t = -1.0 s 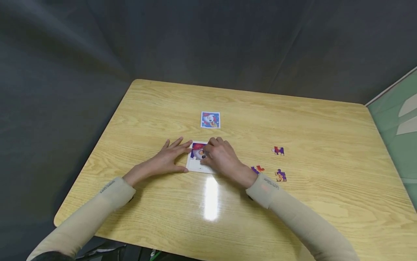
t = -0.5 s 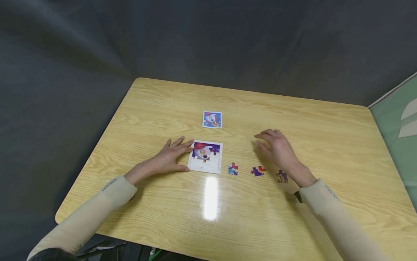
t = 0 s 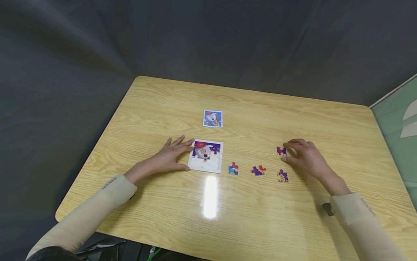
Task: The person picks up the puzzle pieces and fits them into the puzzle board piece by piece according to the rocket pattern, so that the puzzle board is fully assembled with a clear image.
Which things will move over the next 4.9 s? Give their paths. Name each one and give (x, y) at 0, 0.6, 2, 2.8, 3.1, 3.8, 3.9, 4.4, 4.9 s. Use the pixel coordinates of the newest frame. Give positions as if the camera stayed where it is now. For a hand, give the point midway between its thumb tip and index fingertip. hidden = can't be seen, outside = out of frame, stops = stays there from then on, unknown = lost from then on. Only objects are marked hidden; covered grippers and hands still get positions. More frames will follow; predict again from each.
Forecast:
red and purple puzzle piece: (281, 151) (281, 151) (250, 148) (217, 153) stops
right hand: (289, 152) (289, 152) (258, 150) (223, 155) (220, 156) (220, 158) (220, 158) (227, 152) (238, 169)

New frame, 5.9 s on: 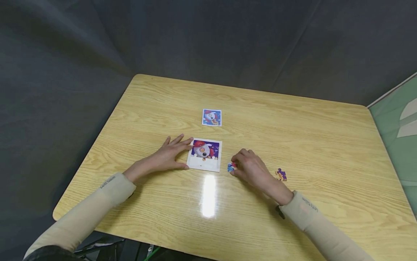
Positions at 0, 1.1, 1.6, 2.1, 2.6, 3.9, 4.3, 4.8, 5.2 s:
blue and red puzzle piece: (232, 167) (225, 167) (204, 162) (195, 161) stops
right hand: (237, 167) (230, 167) (210, 162) (201, 161) stops

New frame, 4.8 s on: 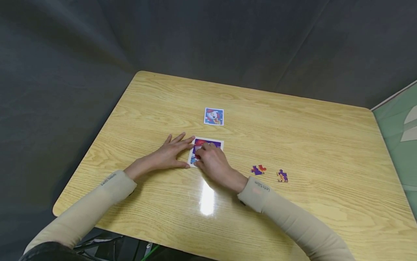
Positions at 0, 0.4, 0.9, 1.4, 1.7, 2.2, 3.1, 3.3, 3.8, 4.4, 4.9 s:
right hand: (201, 160) (201, 161) (201, 161) (201, 159) (219, 155) (254, 169) (267, 172) stops

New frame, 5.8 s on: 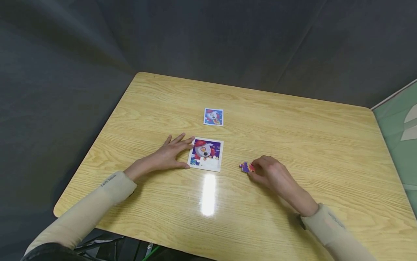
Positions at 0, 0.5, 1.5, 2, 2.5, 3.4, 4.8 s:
purple and orange-red puzzle piece: (247, 167) (231, 164) (204, 162) stops
right hand: (256, 170) (239, 166) (213, 163) (214, 164) (213, 163) (213, 163) (284, 176)

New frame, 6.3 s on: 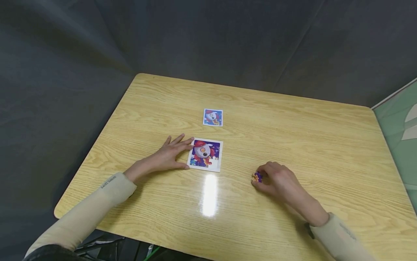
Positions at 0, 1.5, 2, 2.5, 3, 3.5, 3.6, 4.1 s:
yellow and purple puzzle piece: (257, 177) (212, 162) stops
right hand: (260, 178) (219, 163) (218, 163) (216, 164) (219, 164) (222, 168) (222, 168) unknown

